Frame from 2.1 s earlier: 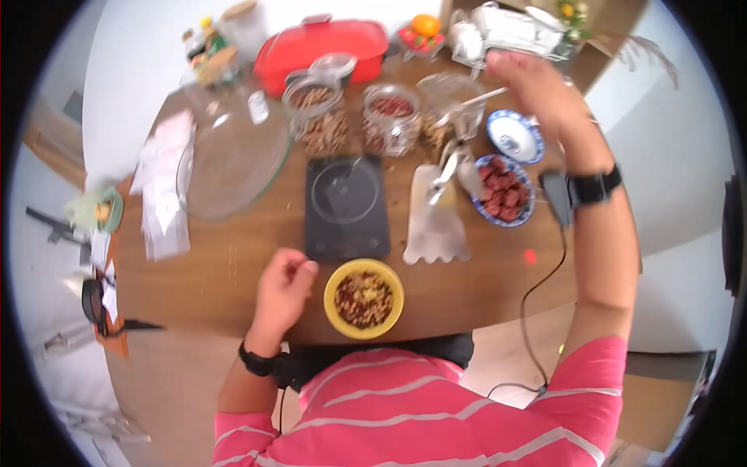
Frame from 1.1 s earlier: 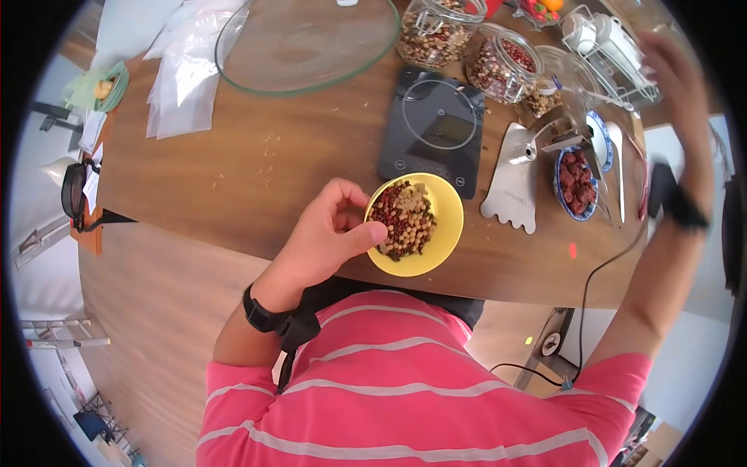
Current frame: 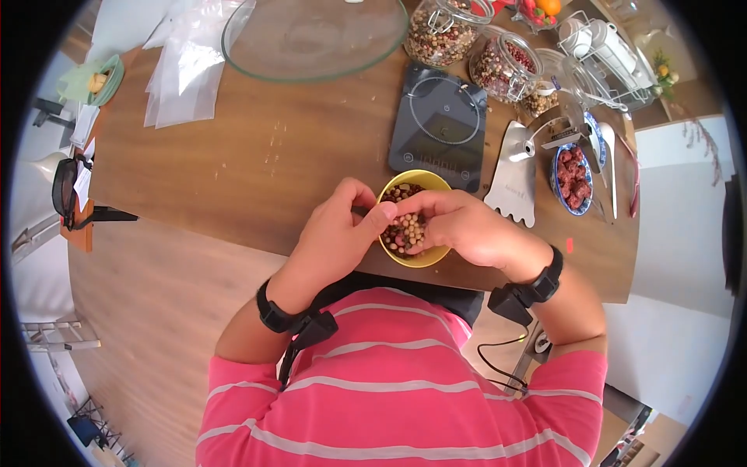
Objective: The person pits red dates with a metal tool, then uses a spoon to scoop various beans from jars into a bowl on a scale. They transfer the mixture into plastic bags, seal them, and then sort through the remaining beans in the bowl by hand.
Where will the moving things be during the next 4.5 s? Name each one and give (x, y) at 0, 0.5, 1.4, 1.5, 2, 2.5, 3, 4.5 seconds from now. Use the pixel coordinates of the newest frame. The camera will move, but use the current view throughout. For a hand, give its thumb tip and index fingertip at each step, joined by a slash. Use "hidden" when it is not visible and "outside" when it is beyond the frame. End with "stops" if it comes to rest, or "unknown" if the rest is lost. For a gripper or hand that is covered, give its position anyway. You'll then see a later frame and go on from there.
handful of pale beans: (405, 231) (424, 208) (440, 219) (442, 219) (444, 222) (452, 224) (462, 228) (478, 237)
left hand: (391, 207)/(373, 205) (381, 214)/(376, 187) (425, 219)/(438, 207) (427, 222)/(440, 206) (425, 215)/(438, 206) (425, 189)/(430, 182) outside (479, 43)/(465, 33)
right hand: (419, 237)/(390, 225) (467, 176)/(418, 184) (459, 206)/(429, 195) (464, 205)/(431, 194) (474, 199)/(433, 192) (485, 202)/(445, 195) (490, 207)/(452, 198) (512, 209)/(471, 206)

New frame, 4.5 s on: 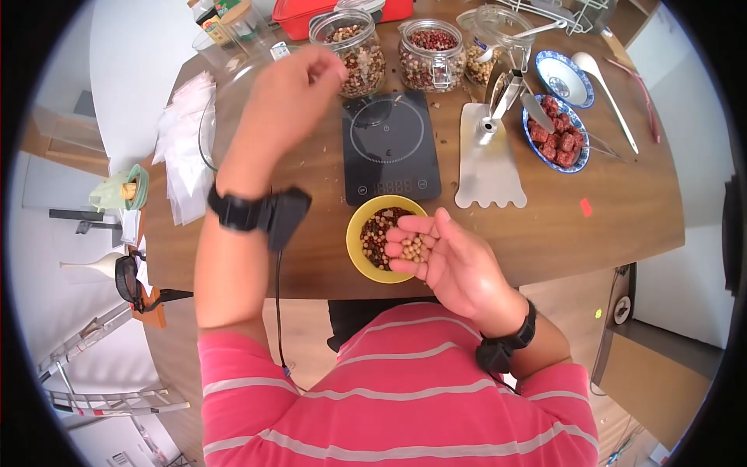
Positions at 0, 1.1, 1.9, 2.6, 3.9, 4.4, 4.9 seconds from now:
yellow bowl: (389, 238) (378, 241) stops
left hand: (340, 73)/(332, 69) (341, 240)/(334, 242) (339, 236)/(334, 238) (337, 235)/(334, 238) (416, 276)/(445, 289) (413, 297)/(412, 312) (406, 293)/(412, 306)
right hand: (444, 208)/(401, 221) outside/(499, 2) (396, 268)/(413, 294) outside (430, 317)/(420, 286) (412, 161)/(399, 152) (420, 185)/(416, 183)

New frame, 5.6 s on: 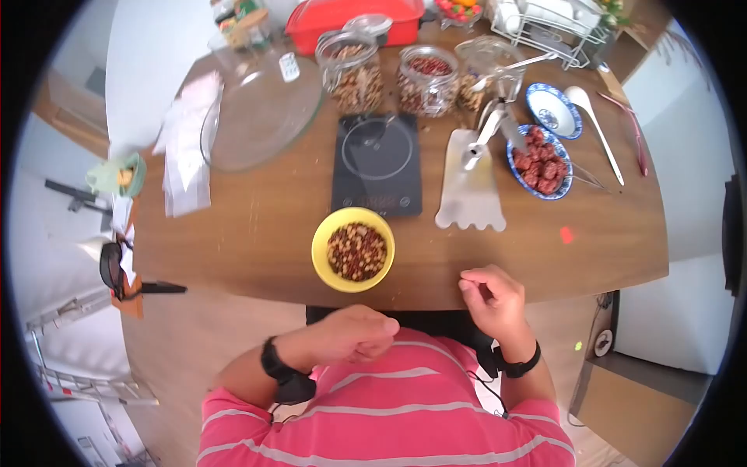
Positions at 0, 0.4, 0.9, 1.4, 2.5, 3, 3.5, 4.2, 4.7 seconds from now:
yellow bowl: (353, 249) (353, 249) (353, 249) (353, 249) (343, 258) (342, 255) (345, 258) (332, 253) (332, 253)
handful of mixed beans: hidden hidden hidden hidden hidden hidden (320, 266) (319, 248) (325, 256)
left hand: (394, 316)/(363, 342) (515, 15)/(490, 29) outside/(452, 3) (366, 11)/(354, 31) (315, 248)/(302, 248) (299, 231)/(301, 235) (301, 233)/(302, 235) (311, 262)/(303, 241) (316, 258)/(315, 248)
right hand: (463, 282)/(464, 280) (499, 271)/(502, 266) (503, 275)/(506, 270) (497, 272)/(501, 267) (347, 250)/(328, 233) (349, 258)/(333, 262) (327, 270)/(310, 264) (337, 214)/(315, 234) (340, 222)/(318, 238)

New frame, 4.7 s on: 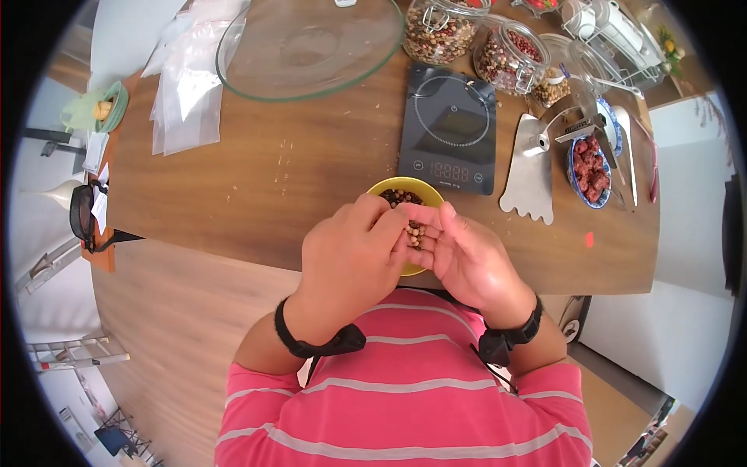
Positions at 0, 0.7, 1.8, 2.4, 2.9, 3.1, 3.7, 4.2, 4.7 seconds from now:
handful of mixed beans: (414, 235) (429, 226) (375, 236) (391, 237) (393, 241) (393, 237) (398, 234) (399, 243) (405, 243)
left hand: (394, 234)/(400, 222) (368, 214)/(386, 196) (321, 197)/(387, 194) (345, 199)/(406, 197) (373, 206)/(420, 209) (370, 200)/(425, 207) (365, 195)/(416, 202) (377, 200)/(421, 201) (375, 200)/(430, 207)
right hand: (450, 199)/(398, 208) (472, 194)/(415, 200) (430, 227)/(415, 219) (418, 239)/(414, 225) (414, 264)/(406, 248) (412, 266)/(411, 251) (423, 231)/(419, 222) (416, 250)/(402, 228) (422, 247)/(409, 233)

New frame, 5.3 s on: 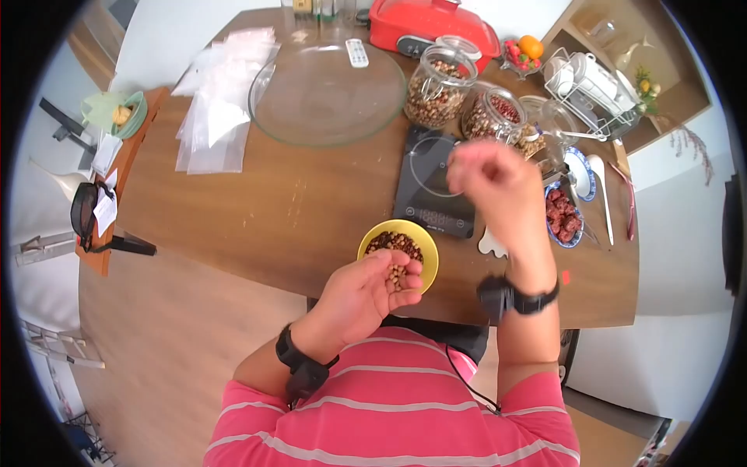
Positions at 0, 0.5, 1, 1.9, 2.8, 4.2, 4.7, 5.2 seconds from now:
handful of mixed beans: hidden hidden hidden hidden hidden hidden (375, 254) (393, 244)
left hand: (380, 252)/(405, 261) (362, 238)/(364, 276) (428, 170)/(407, 218) (597, 92)/(581, 114) (460, 148)/(452, 143) (360, 233)/(358, 238) (359, 233)/(357, 238) (351, 240)/(345, 218)
right hand: (456, 172)/(455, 159) (477, 61)/(473, 55) (511, 192)/(512, 178) (520, 301)/(522, 296) (506, 299)/(509, 293) (410, 255)/(390, 250) (382, 252)/(361, 247) (421, 205)/(386, 227)

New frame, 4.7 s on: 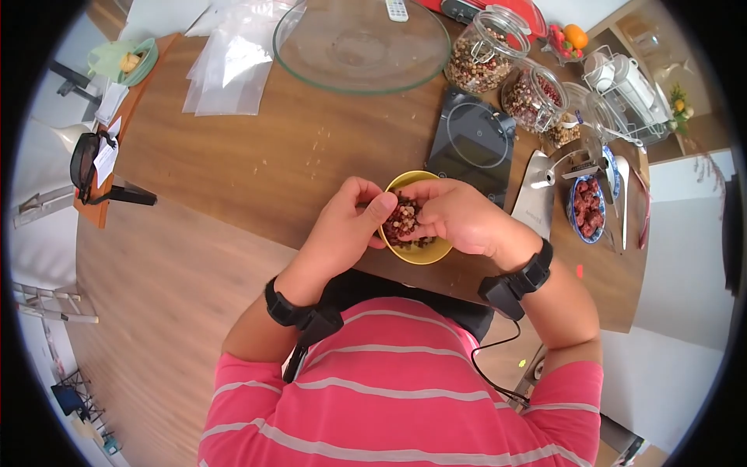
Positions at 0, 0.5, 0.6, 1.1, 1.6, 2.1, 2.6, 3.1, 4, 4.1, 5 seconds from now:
handful of mixed beans: (403, 218) (427, 209) (428, 210) (444, 210) (426, 210) (406, 215) (391, 215) (373, 206) (278, 274) (261, 258) (361, 224)
left hand: (389, 193)/(383, 198) (380, 200)/(376, 174) (385, 208)/(390, 180) (386, 181)/(422, 182) (388, 179)/(433, 187) (386, 178)/(430, 186) (358, 177)/(408, 187) (334, 168)/(387, 176) (270, 255)/(286, 257) (254, 240)/(267, 239) (334, 185)/(386, 196)
right hand: (412, 217)/(388, 208) (463, 171)/(419, 190) (470, 175)/(422, 190) (488, 185)/(439, 187) (476, 188)/(419, 185) (481, 187)/(428, 184) (486, 182)/(450, 179) (456, 202)/(439, 184) (277, 263)/(272, 244) (252, 248)/(250, 236) (450, 225)/(449, 218)

